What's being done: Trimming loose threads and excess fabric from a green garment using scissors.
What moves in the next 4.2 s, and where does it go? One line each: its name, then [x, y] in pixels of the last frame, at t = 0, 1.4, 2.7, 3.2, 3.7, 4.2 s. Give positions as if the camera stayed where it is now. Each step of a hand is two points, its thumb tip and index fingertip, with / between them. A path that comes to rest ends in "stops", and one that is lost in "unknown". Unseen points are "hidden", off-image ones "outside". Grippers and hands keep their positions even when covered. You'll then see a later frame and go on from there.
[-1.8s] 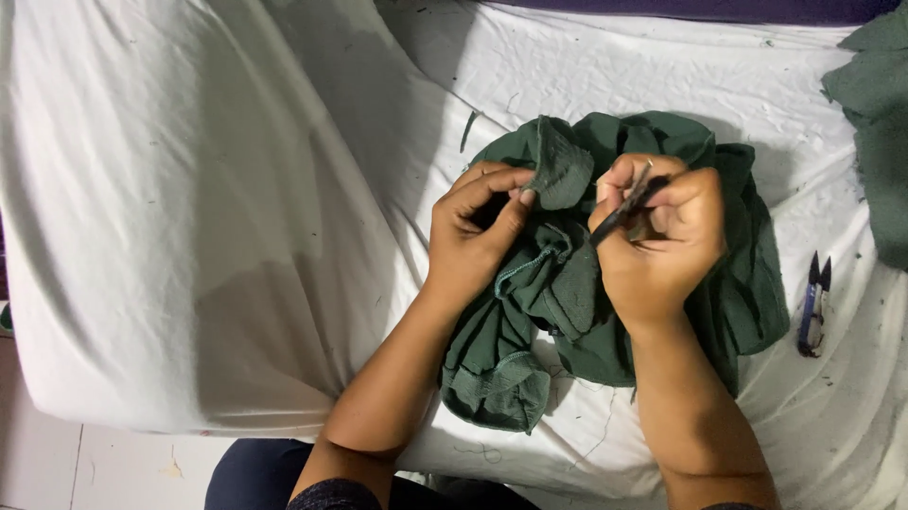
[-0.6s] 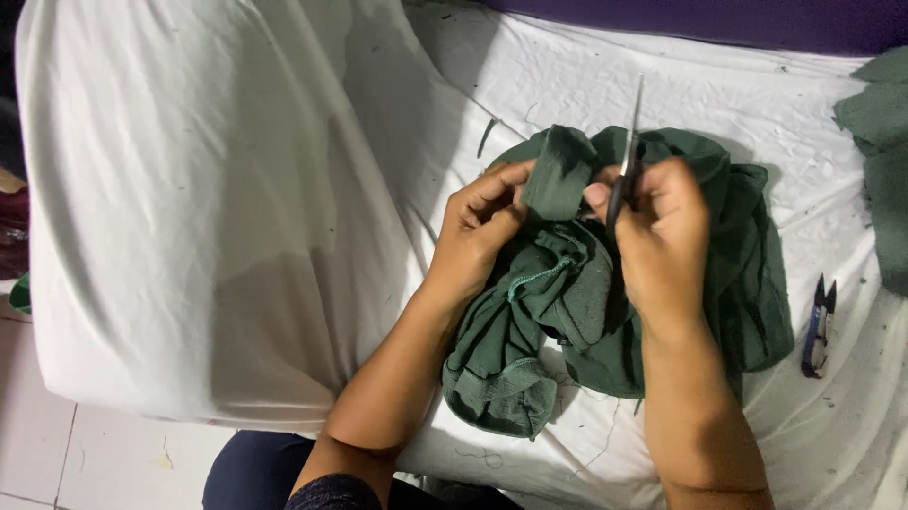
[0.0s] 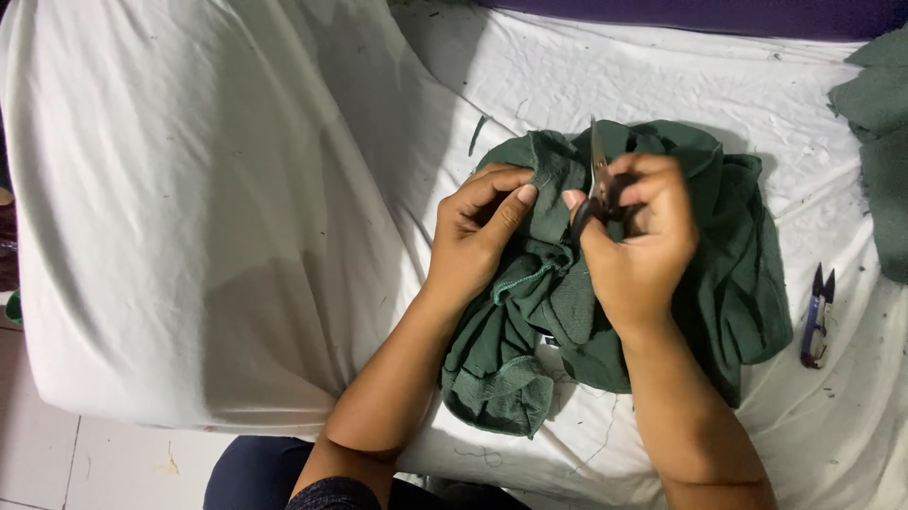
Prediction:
black-handled scissors: [599, 184] [639, 153] [629, 160] [616, 174] stops
left hand: [532, 190]/[540, 175] [558, 215]/[564, 207] [519, 186]/[531, 180] [522, 193]/[529, 195] [531, 197]/[535, 191] [532, 206]/[532, 198]
right hand: [573, 187]/[621, 205] [589, 171]/[625, 182] [566, 194]/[610, 196] [556, 193]/[601, 196] [556, 193]/[600, 197] [566, 189]/[610, 194]

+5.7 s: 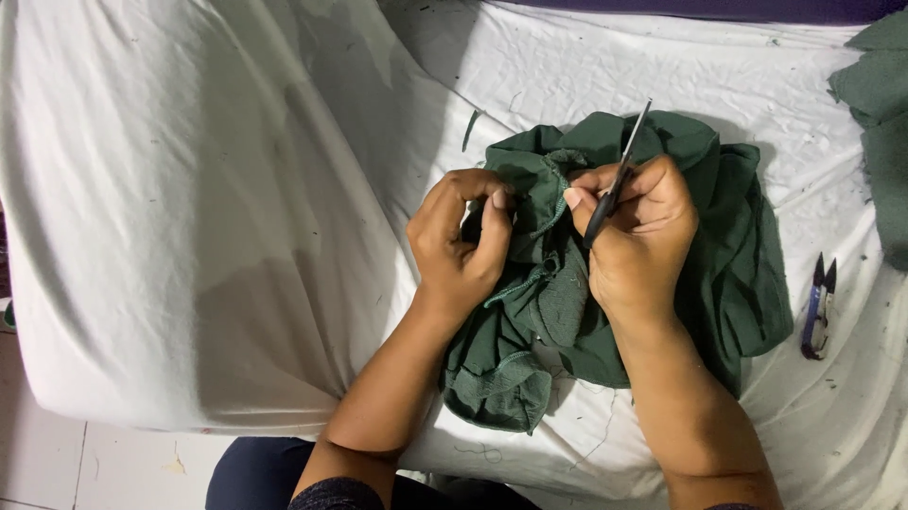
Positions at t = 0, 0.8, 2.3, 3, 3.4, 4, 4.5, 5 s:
black-handled scissors: [620, 176] [625, 173] [613, 180] [579, 198] [662, 166] [600, 192] [571, 211] [576, 202]
left hand: [495, 185]/[506, 191] [542, 200]/[545, 200] [521, 191]/[516, 166] [547, 207]/[544, 183] [522, 193]/[525, 182] [509, 188]/[506, 206] [521, 196]/[504, 170] [528, 196]/[533, 183]
right hand: [566, 187]/[616, 198] [566, 185]/[614, 200] [557, 195]/[599, 198] [549, 199]/[598, 209] [593, 175]/[632, 185] [551, 195]/[598, 204] [541, 204]/[580, 215] [548, 199]/[586, 207]

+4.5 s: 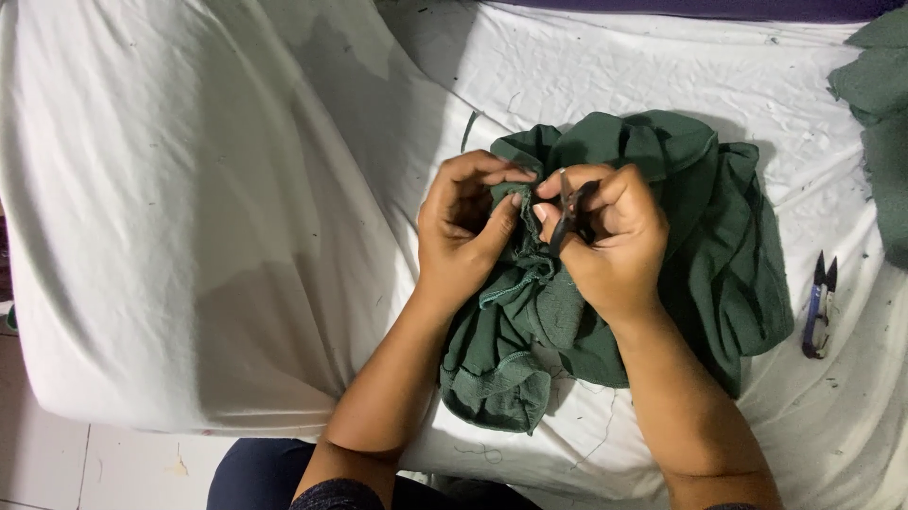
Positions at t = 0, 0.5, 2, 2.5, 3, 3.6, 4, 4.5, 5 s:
dark green garment: [567, 280] [570, 279] [572, 280] [579, 271] [564, 287] [585, 266] [576, 274] [584, 260] [581, 273]
black-handled scissors: [569, 210] [574, 201] [586, 209] [601, 177] [552, 209] [627, 165] [553, 196] [624, 148] [566, 184]
left hand: [519, 196]/[501, 170] [526, 196]/[531, 182] [529, 195]/[529, 184] [529, 199]/[523, 173] [535, 201]/[530, 179] [515, 186]/[512, 151] [473, 164]/[478, 153] [536, 195]/[529, 169] [500, 172]/[509, 176]
right hand: [539, 203]/[578, 213] [546, 198]/[584, 206] [574, 190]/[603, 211] [562, 191]/[594, 196] [554, 197]/[584, 223] [581, 178]/[609, 185] [533, 208]/[570, 206] [571, 163]/[610, 168] [539, 189]/[595, 194]

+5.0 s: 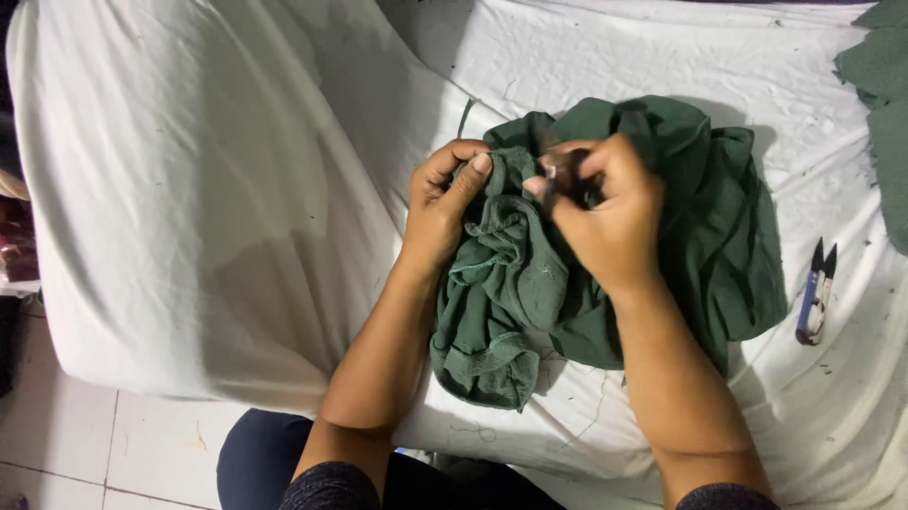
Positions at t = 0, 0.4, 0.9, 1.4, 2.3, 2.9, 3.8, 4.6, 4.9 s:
dark green garment: [567, 258] [599, 249] [609, 246] [604, 238] [585, 234] [583, 243] [600, 247] [585, 254] [579, 261]
black-handled scissors: [553, 170] [637, 128] [664, 121] [652, 121] [639, 143] [637, 153] [653, 134] [612, 162] [607, 155]
left hand: [489, 158]/[498, 163] [513, 134]/[525, 151] [532, 158]/[536, 131] [514, 136]/[508, 116] [612, 266]/[606, 269] [576, 272]/[570, 284] [490, 152]/[495, 150] [518, 163]/[525, 148] [513, 156]/[501, 128]
right hand: [528, 176]/[581, 180] [578, 150]/[617, 156] [598, 137]/[641, 148] [601, 138]/[642, 150] [598, 145]/[626, 141] [599, 146]/[629, 137] [589, 139]/[617, 140] [552, 171]/[598, 168] [553, 174]/[588, 179]

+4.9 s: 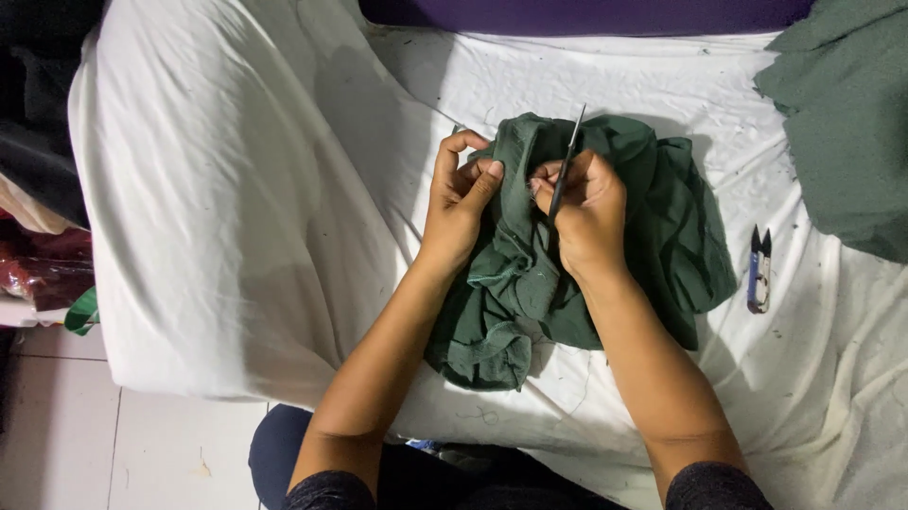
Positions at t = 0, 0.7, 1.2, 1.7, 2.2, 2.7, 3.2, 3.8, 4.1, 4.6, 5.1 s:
dark green garment: [553, 244] [546, 249] [546, 271] [545, 265] [559, 268] [592, 246] [594, 237] [596, 240] [577, 242] [573, 241] [587, 241]
black-handled scissors: [567, 162] [572, 184] [551, 213] [573, 231] [572, 216] [662, 187] [657, 192] [655, 214] [618, 236] [615, 264] [649, 256]
left hand: [497, 165]/[487, 145] [519, 213]/[508, 187] [531, 219]/[515, 170] [536, 234]/[513, 168] [554, 254]/[522, 196] [511, 211]/[506, 204] [497, 204]/[482, 194] [552, 259]/[555, 256] [558, 255]/[557, 254] [545, 256]/[551, 261] [549, 271]/[547, 277]
right hand: [528, 179]/[555, 181] [538, 192]/[573, 202] [526, 217]/[564, 223] [533, 211]/[575, 229] [537, 214]/[584, 221] [610, 204]/[638, 200] [612, 208]/[632, 210] [600, 234]/[629, 235] [580, 249]/[614, 256] [582, 246]/[612, 273] [613, 245]/[641, 264]

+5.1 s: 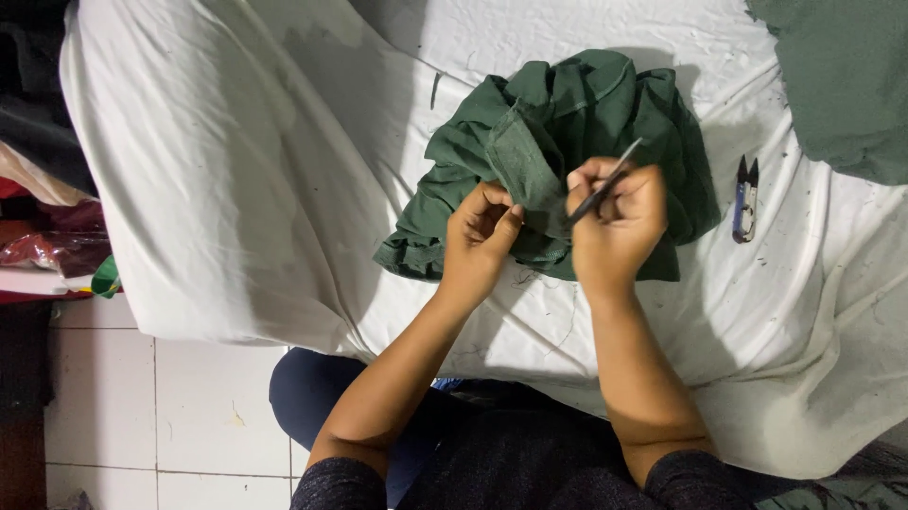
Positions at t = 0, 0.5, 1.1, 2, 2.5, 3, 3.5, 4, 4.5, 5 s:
black-handled scissors: [607, 181] [577, 181] [651, 172] [573, 172] [594, 166] [599, 168] [591, 166] [590, 174] [547, 206] [554, 200]
left hand: [520, 205]/[517, 210] [526, 187]/[505, 166] [524, 197]/[494, 175] [545, 212]/[525, 182] [540, 215]/[542, 211] [548, 199]/[533, 179] [531, 204]/[534, 206] [508, 202]/[512, 191] [493, 199]/[494, 191] [491, 202]/[483, 200]
right hand: [575, 174]/[599, 189] [548, 185]/[581, 197] [608, 165]/[628, 180] [541, 181]/[573, 190] [551, 179]/[579, 179] [546, 195]/[575, 193] [552, 180]/[571, 183] [537, 197]/[558, 195] [523, 232]/[571, 220] [519, 220]/[565, 201]

